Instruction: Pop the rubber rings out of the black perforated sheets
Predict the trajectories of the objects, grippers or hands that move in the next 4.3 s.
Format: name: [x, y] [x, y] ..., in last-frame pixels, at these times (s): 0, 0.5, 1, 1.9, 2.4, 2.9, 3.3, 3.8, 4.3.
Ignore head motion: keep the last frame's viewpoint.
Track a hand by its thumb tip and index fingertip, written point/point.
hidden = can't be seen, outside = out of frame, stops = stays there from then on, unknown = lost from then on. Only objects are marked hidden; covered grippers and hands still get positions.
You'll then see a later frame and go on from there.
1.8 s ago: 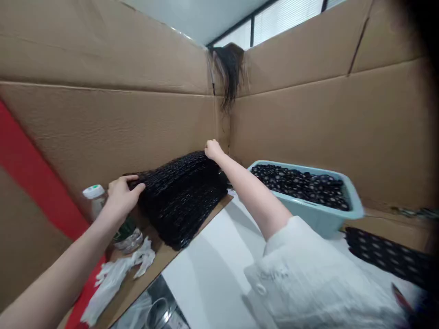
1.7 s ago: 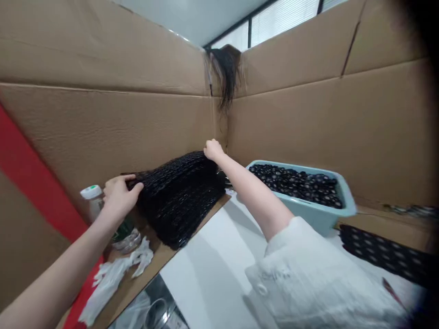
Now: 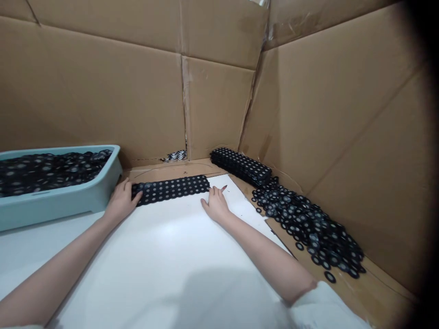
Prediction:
black perforated rubber ring sheet: [171, 189] [189, 230] [154, 242] [154, 236] [153, 236] [159, 233] [164, 230] [169, 229] [172, 228]
left hand: [140, 191]/[136, 183] [148, 283]/[154, 286] [77, 246]/[73, 240] unknown
right hand: [203, 199]/[208, 190] [210, 198]/[211, 179] [200, 225]/[202, 228] [205, 224]/[200, 221] [208, 227]/[200, 221] [209, 221]/[203, 215] [211, 219]/[206, 213] [212, 217]/[209, 213] [213, 215]/[212, 212]

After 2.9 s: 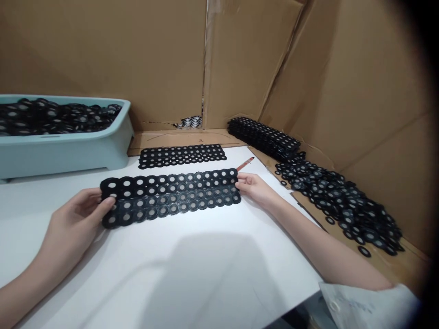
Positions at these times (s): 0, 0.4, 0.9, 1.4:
right hand: [233, 185]/[225, 179] [235, 183]/[228, 178] [236, 182]/[231, 178] [237, 180]/[234, 178]

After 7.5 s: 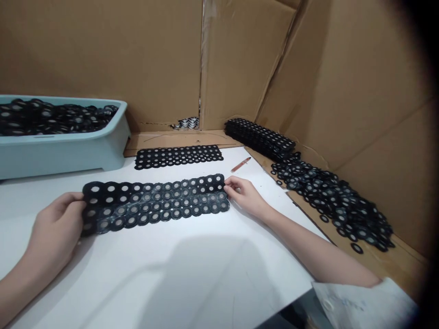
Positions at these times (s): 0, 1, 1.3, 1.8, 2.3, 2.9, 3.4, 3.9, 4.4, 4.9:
black perforated rubber ring sheet: [160, 202] [158, 205] [155, 207] [152, 207] [155, 207] stops
slim reddish craft knife: [241, 164] [241, 164] [241, 163] [226, 174] [236, 179] [235, 176] [229, 174] [233, 187] stops
left hand: [81, 208]/[88, 199] [215, 185]/[210, 185] [214, 188]/[209, 193] [215, 191]/[210, 192] [216, 191]/[213, 193] [216, 191]/[215, 193] [216, 191]/[212, 193] [215, 191]/[213, 192] [215, 191]/[218, 189] [216, 191]/[218, 190]
right hand: [226, 187]/[224, 190] [224, 184]/[219, 186] [236, 176]/[229, 167] [237, 180]/[236, 174] [245, 188]/[239, 182] [245, 183]/[235, 178] [234, 181]/[235, 186] [235, 186]/[250, 195] stops

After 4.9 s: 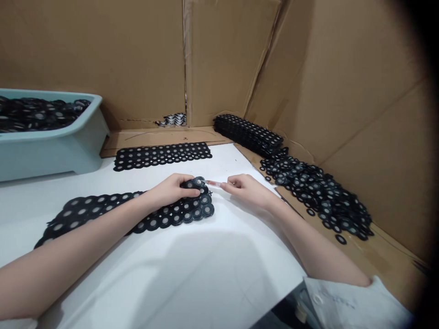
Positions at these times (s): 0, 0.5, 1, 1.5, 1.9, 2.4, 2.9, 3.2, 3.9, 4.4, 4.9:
black perforated rubber ring sheet: [135, 210] [135, 211] [133, 209] [126, 215] [127, 220] [130, 216] stops
slim reddish craft knife: [220, 185] [222, 177] [222, 190] [219, 186] [219, 188] [218, 181] [216, 185] [213, 186] [232, 161] [215, 177] [214, 177]
left hand: [202, 192]/[205, 190] [201, 192]/[202, 193] [201, 188]/[198, 190] [197, 186]/[195, 189] [201, 194]/[198, 199] [191, 178]/[190, 179] [192, 177]/[191, 179] [196, 183]/[196, 183] [189, 181]/[189, 179] [194, 182]/[195, 175] [207, 192]/[204, 179]
right hand: [222, 184]/[238, 193] [225, 179]/[239, 189] [226, 190]/[240, 198] [220, 187]/[230, 194] [217, 189]/[225, 193] [220, 180]/[238, 190] [217, 185]/[233, 194] [213, 185]/[228, 196] [227, 167]/[238, 182] [206, 188]/[206, 187] [206, 187]/[211, 191]

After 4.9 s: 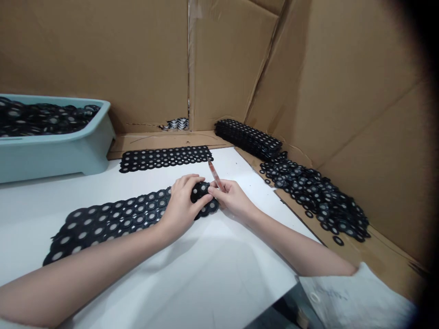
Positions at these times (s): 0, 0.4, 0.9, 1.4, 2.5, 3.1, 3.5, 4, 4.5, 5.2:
black perforated rubber ring sheet: [139, 212] [138, 213] [145, 210] [146, 210] hidden [167, 208] [155, 210] [145, 213] [141, 212] [146, 209]
slim reddish craft knife: [217, 178] [213, 179] [208, 182] [212, 180] hidden [217, 180] [219, 179] [215, 181] [216, 179] [224, 201]
small black rubber ring piece: hidden hidden [197, 184] [198, 180] [307, 169] hidden hidden hidden hidden hidden
left hand: [209, 193]/[207, 181] [204, 189]/[210, 190] [193, 182]/[195, 195] [197, 180]/[201, 185] [305, 170]/[308, 171] [165, 190]/[165, 180] [152, 197]/[154, 194] [145, 201]/[151, 194] [138, 195]/[145, 196] [128, 188]/[139, 191]

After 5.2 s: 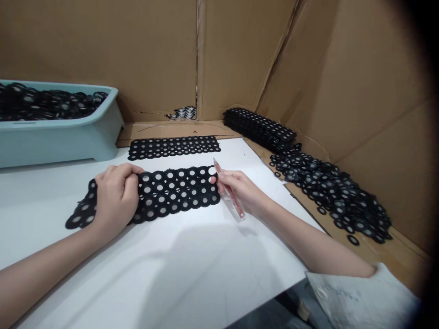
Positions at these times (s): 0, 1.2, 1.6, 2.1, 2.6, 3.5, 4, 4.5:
black perforated rubber ring sheet: [151, 195] [149, 196] [148, 195] [151, 195] [147, 198] [147, 198] [144, 200] [143, 204]
slim reddish craft knife: [230, 191] [233, 205] [229, 200] [233, 203] [233, 213] [240, 220] [238, 223] [242, 222]
left hand: [134, 174]/[145, 177] [132, 173]/[144, 175] [135, 178]/[144, 179] [149, 176]/[150, 176] [196, 181]/[198, 176] [201, 185]/[197, 189] [202, 185]/[198, 190] [210, 193]/[198, 193]
right hand: [218, 175]/[223, 193] [211, 190]/[217, 208] [213, 183]/[211, 201] [212, 185]/[214, 201] [215, 191]/[217, 203] [214, 198]/[223, 206] [213, 199]/[223, 208] [211, 191]/[221, 203]

